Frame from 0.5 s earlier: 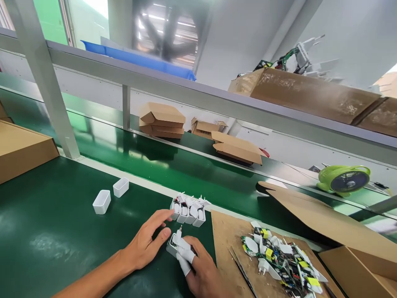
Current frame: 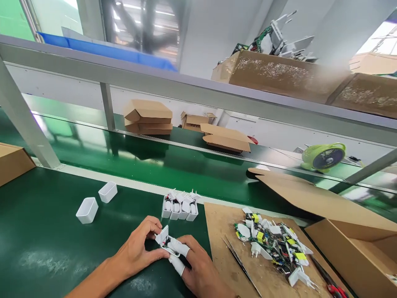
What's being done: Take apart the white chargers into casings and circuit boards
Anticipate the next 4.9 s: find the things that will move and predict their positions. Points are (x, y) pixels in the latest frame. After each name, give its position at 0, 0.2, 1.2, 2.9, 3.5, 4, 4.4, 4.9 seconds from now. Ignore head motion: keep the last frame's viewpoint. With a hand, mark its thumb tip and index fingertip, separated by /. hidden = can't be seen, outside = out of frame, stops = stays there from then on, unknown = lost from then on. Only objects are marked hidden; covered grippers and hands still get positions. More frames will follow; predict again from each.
white charger with loose plug cap: (167, 243) (166, 241) (143, 233) (111, 159) stops
white charger casing: (87, 210) (87, 210) (87, 210) (87, 210) (152, 215) (169, 245) (163, 240) (159, 236)
green circuit board with white plug cap: hidden hidden hidden hidden hidden hidden (265, 217) (184, 245)
left hand: (168, 252)/(160, 237) (168, 252)/(161, 240) (154, 222)/(143, 190) unknown
right hand: (173, 258)/(167, 248) (177, 259)/(167, 244) (200, 229)/(201, 211) (222, 214)/(217, 200) (296, 267)/(280, 241) (250, 223)/(253, 220) (263, 217)/(255, 208) (218, 216)/(214, 204)

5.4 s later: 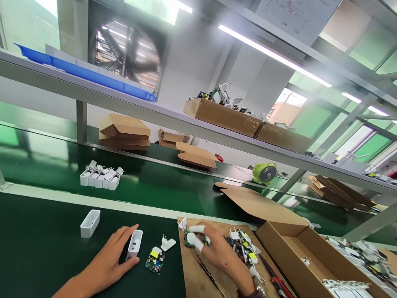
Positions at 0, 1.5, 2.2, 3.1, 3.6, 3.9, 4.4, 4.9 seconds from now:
white charger casing: (135, 244) (131, 254) (134, 250) (134, 250) (134, 251) (135, 251) (144, 251) (145, 252)
green circuit board with white plug cap: (156, 259) (159, 233) (147, 249) (144, 250) stops
left hand: (132, 253)/(137, 226) (130, 276)/(139, 226) (131, 253)/(142, 232) (133, 251)/(143, 231) (133, 252)/(142, 232) (134, 253)/(143, 232) (142, 261)/(151, 241) (143, 242)/(144, 240)
right hand: (196, 241)/(189, 233) (166, 245)/(168, 222) (157, 267)/(155, 235) (156, 269)/(153, 237) (156, 268)/(154, 236) (156, 265)/(153, 236) (155, 259)/(149, 243) (157, 262)/(143, 257)

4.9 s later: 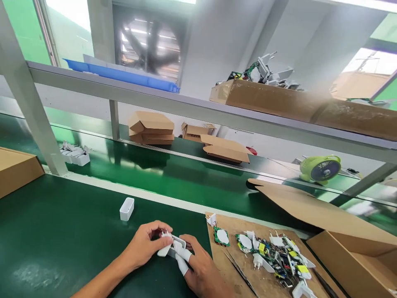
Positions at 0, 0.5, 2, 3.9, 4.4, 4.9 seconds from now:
white charger casing: (175, 247) (172, 243) (178, 241) (176, 217) stops
white charger casing: (127, 209) (127, 209) (127, 209) hidden (171, 254) (164, 233)
green circuit board with white plug cap: (173, 243) (174, 236) (183, 230) (178, 210) stops
green circuit board with white plug cap: (221, 236) (221, 236) (221, 236) hidden (197, 248) (190, 248)
left hand: (173, 237)/(173, 235) (160, 218)/(165, 212) (175, 253)/(177, 222) unknown
right hand: (187, 259)/(173, 251) (186, 249)/(173, 242) (181, 240)/(177, 234) unknown

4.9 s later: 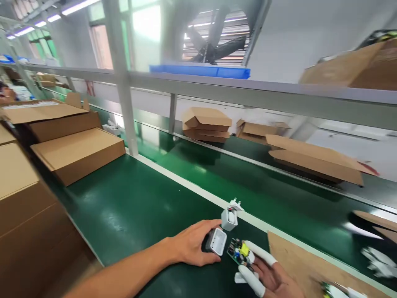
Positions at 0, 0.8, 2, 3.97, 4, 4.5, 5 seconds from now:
white charger casing: (216, 241) (225, 256) (226, 259) (230, 270) (230, 269) (237, 263) (234, 264)
green circuit board with white plug cap: (255, 277) (241, 267) (237, 268) (233, 277) (233, 277) (241, 260) (235, 260)
left hand: (219, 266)/(223, 221) (216, 262)/(227, 236) (214, 264)/(228, 239) (238, 260)/(224, 259) (236, 257)/(223, 258) (216, 225)/(218, 228) (225, 247)/(226, 245)

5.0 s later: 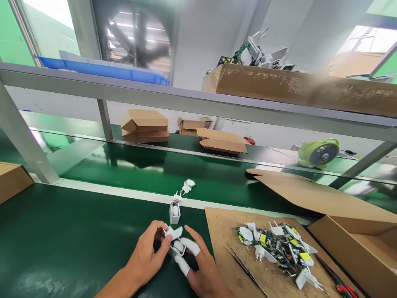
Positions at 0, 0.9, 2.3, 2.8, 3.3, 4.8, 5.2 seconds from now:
white charger casing: (176, 247) hidden (185, 216) stops
green circuit board with white plug cap: (176, 243) hidden (185, 211) stops
circuit board with white pad and plug cap: (187, 186) (187, 186) (251, 242) (258, 259) (258, 259) hidden hidden
left hand: (169, 235)/(170, 232) (174, 232)/(169, 205) (242, 243)/(246, 231) (245, 263)/(252, 248) (136, 231)/(138, 220) unknown

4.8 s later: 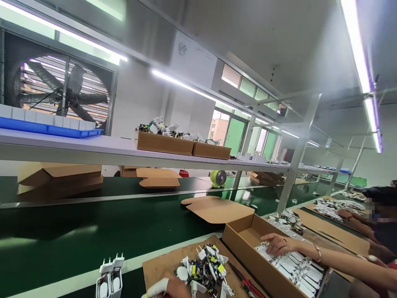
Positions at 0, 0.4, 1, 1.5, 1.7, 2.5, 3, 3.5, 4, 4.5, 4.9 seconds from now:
right hand: (151, 293)/(151, 279) outside outside outside outside outside outside outside outside outside outside

